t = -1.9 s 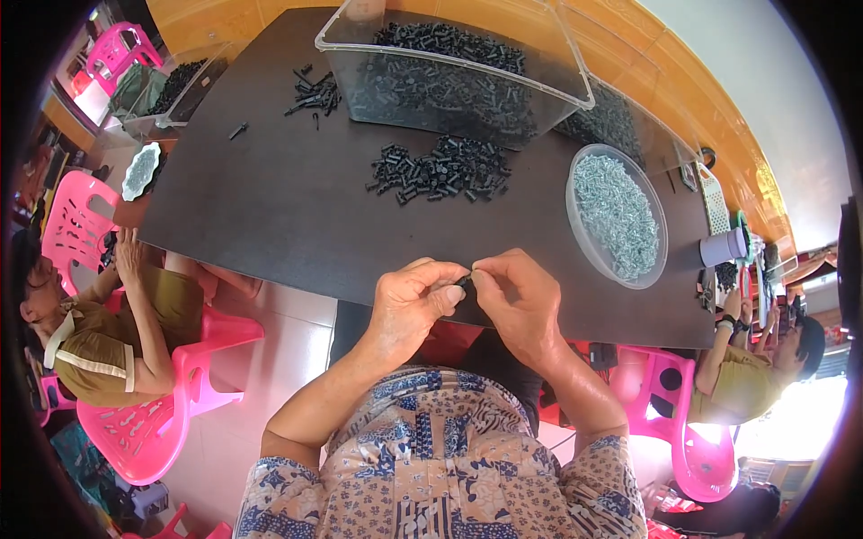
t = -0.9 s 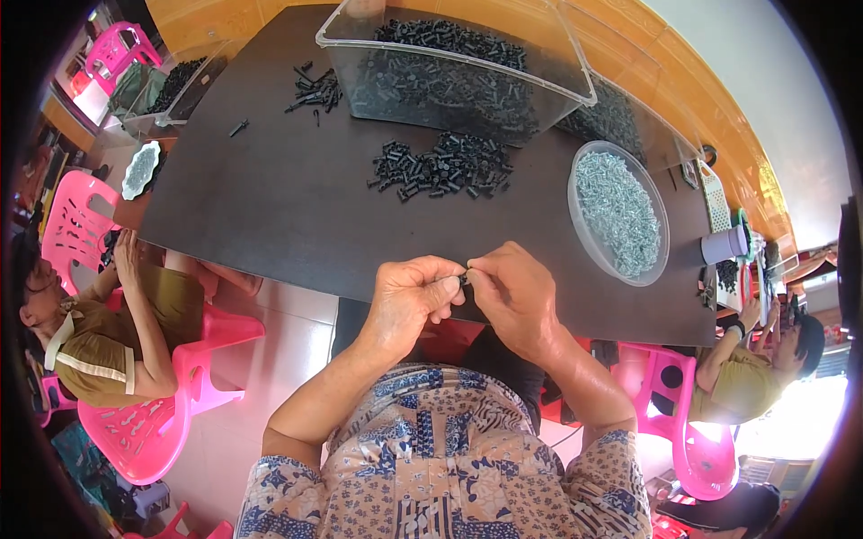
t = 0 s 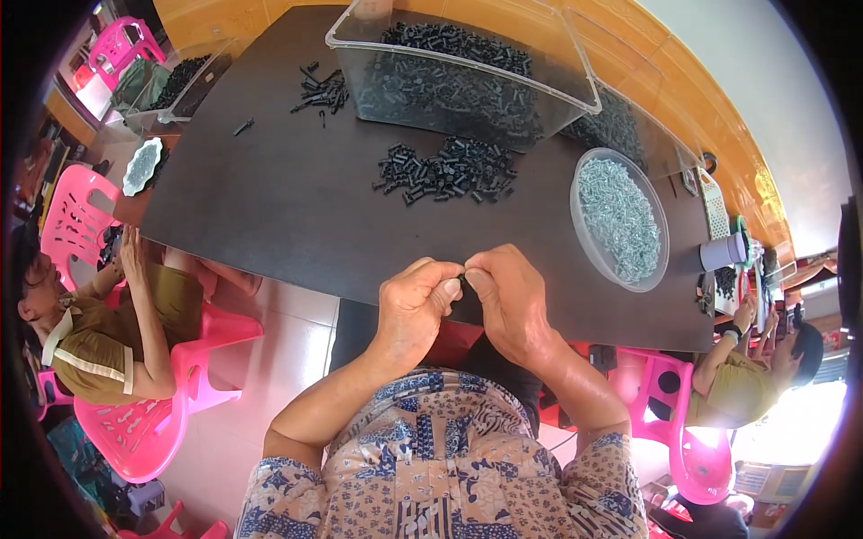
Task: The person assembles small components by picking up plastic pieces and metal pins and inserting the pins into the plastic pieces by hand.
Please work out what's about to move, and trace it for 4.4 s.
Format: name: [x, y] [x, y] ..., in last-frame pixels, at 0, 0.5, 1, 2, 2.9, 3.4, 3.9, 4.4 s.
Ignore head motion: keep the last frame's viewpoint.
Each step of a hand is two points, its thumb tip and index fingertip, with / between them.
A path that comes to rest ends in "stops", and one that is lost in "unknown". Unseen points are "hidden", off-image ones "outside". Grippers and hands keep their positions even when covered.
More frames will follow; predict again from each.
right hand: [475, 274]/[477, 266] [470, 274]/[467, 263] [463, 289]/[466, 253] [465, 289]/[468, 263] [470, 283]/[466, 265] [470, 273]/[465, 261] [456, 293]/[462, 260] [460, 285]/[457, 262]

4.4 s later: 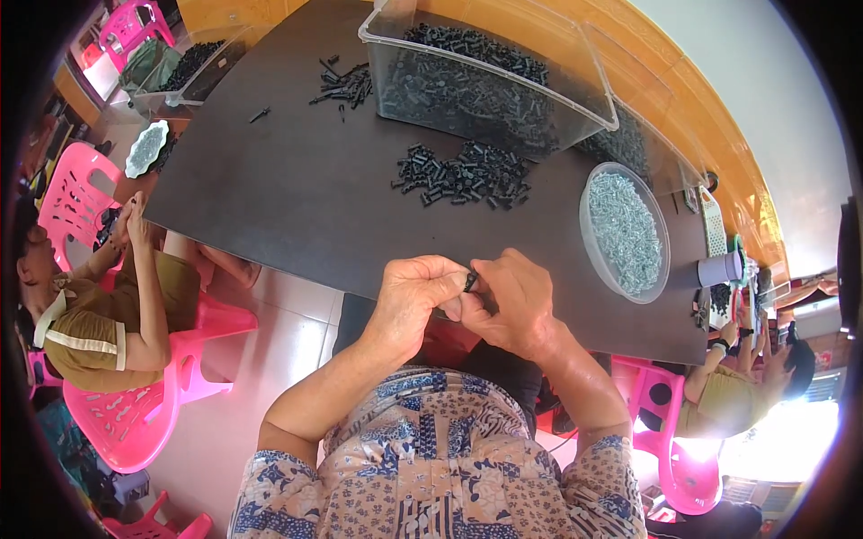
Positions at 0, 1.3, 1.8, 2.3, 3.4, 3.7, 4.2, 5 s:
left hand: [465, 277]/[473, 283] [446, 247]/[447, 229] [479, 241]/[479, 222] [495, 216]/[498, 205] [482, 218]/[488, 211] [488, 180]/[481, 181] [480, 244]/[480, 236] [475, 264]/[474, 251]
right hand: [475, 288]/[476, 264] [655, 113]/[668, 100] [563, 204]/[573, 193] unknown

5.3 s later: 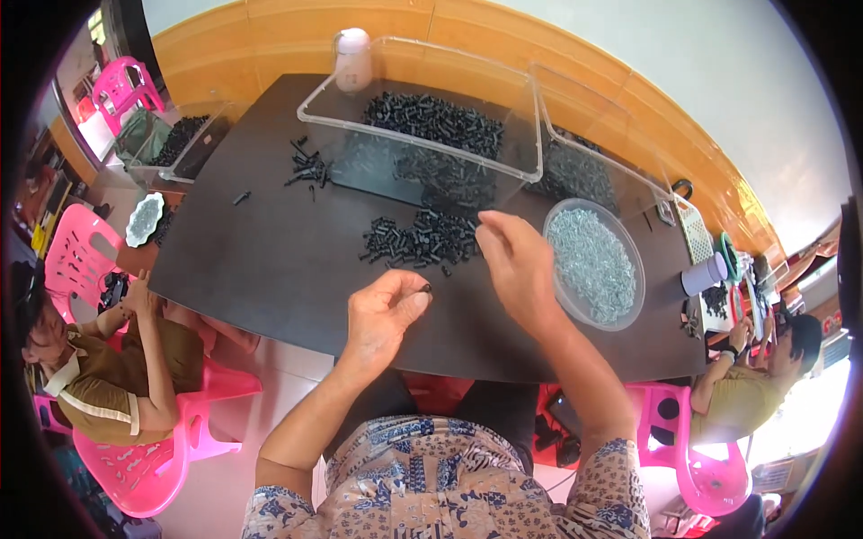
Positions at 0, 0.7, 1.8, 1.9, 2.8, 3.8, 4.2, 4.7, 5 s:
large clear plastic bin of black parts: [423, 137] [433, 118] [429, 128] stops
small black plastic piece: [426, 287] [396, 153] [466, 335] [467, 335] [475, 341] [433, 317] [444, 322] stops
thin black pin: [446, 271] [446, 271] [446, 271] [446, 271] [446, 271] [449, 300] [451, 316] stops
left hand: [426, 295]/[422, 287] [394, 162]/[389, 150] [466, 343]/[463, 334] [464, 343]/[463, 331] [475, 346]/[473, 335] [431, 326]/[432, 312] [442, 330]/[445, 314] [447, 333]/[448, 319] [446, 338]/[449, 320]
right hand: [485, 234]/[488, 220] [482, 180]/[489, 172] [564, 285]/[563, 278] [560, 285]/[560, 280] [490, 340]/[494, 340] [451, 290]/[459, 285] [464, 319]/[459, 305] [462, 322]/[461, 310] [463, 324]/[461, 312]

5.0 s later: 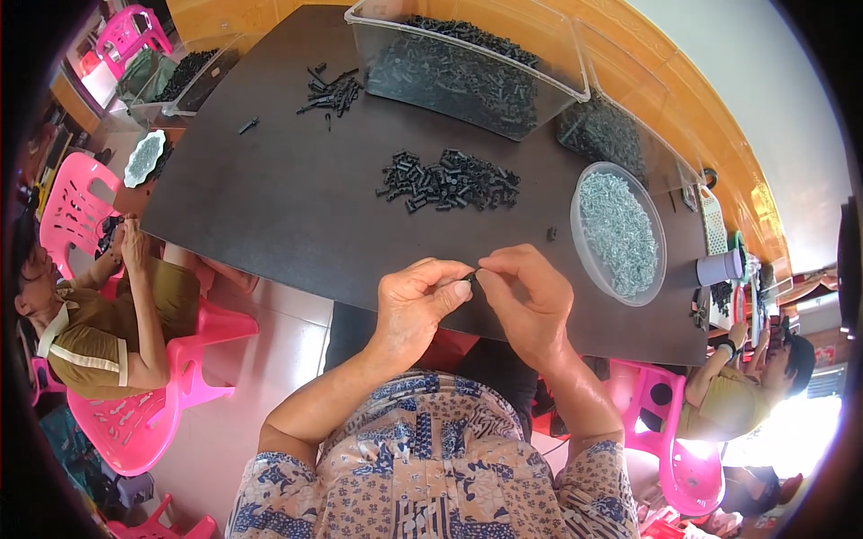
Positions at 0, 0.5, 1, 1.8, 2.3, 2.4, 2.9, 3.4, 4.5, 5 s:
small black plastic piece: [469, 276] [467, 281] [468, 282] [482, 284] [477, 291] [476, 293] [469, 294] [552, 239] hidden hidden
small black plastic piece: [552, 233] [552, 233] [552, 233] [552, 233] [552, 233] [552, 233] [552, 233] hidden [499, 259] [483, 281]
right hand: [486, 277]/[487, 264] [478, 280]/[482, 274] [478, 284]/[478, 272] [467, 305]/[479, 270] [475, 300]/[480, 273] [472, 303]/[478, 275] [470, 298]/[475, 275] [541, 249]/[561, 218] [616, 152]/[620, 142] [491, 289]/[490, 273]

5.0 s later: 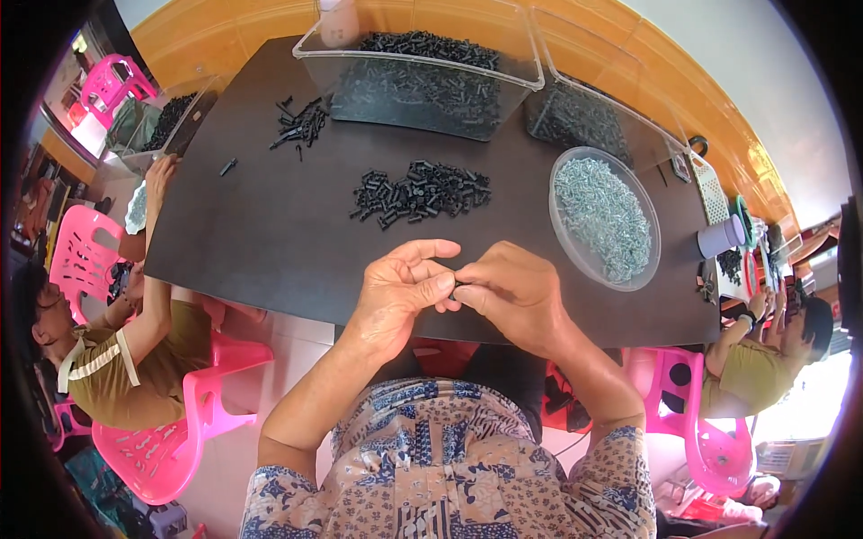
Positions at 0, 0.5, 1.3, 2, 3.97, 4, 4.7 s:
small black plastic piece: [454, 287] [450, 289] [438, 290] [441, 294] [491, 259] [493, 261] [428, 248]
left hand: [454, 279]/[454, 248] [445, 298]/[441, 273] [437, 294]/[434, 284] [438, 302]/[432, 293] [483, 276]/[480, 260] [490, 274]/[486, 257] [435, 255]/[429, 245]
right hand: [465, 294]/[461, 279] [464, 295]/[462, 280] [530, 268]/[525, 251] [582, 239]/[580, 235] [523, 271]/[526, 262] [510, 273]/[512, 266] [446, 272]/[448, 266]

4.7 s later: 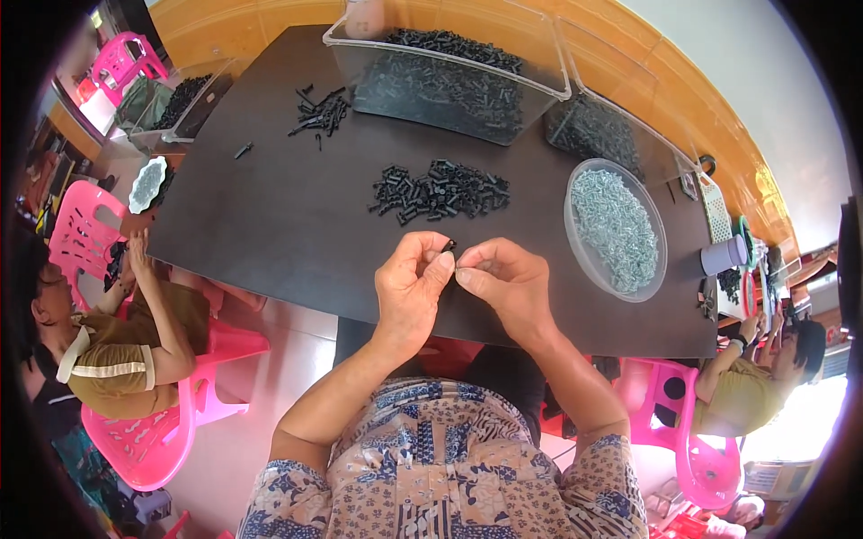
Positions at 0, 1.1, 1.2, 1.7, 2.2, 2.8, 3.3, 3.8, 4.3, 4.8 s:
small black plastic piece: [449, 247] [428, 242] [432, 245] [446, 272] [442, 275] [436, 279] [436, 283] [436, 282] [441, 287] [444, 287]
left hand: [454, 255]/[447, 244] [431, 252]/[428, 242] [434, 254]/[431, 243] [444, 277]/[445, 266] [443, 279]/[446, 267] [433, 288]/[434, 274] [433, 290]/[434, 278] [435, 288]/[435, 278] [441, 295]/[444, 276] [447, 295]/[448, 281]
right hand: [462, 272]/[465, 266] [455, 274]/[453, 262] [447, 281]/[446, 271] [467, 272]/[466, 265] [463, 294]/[455, 267] [452, 229]/[440, 214] [451, 229]/[448, 225] [465, 269]/[459, 255] [463, 281]/[457, 266] [462, 284]/[460, 272]

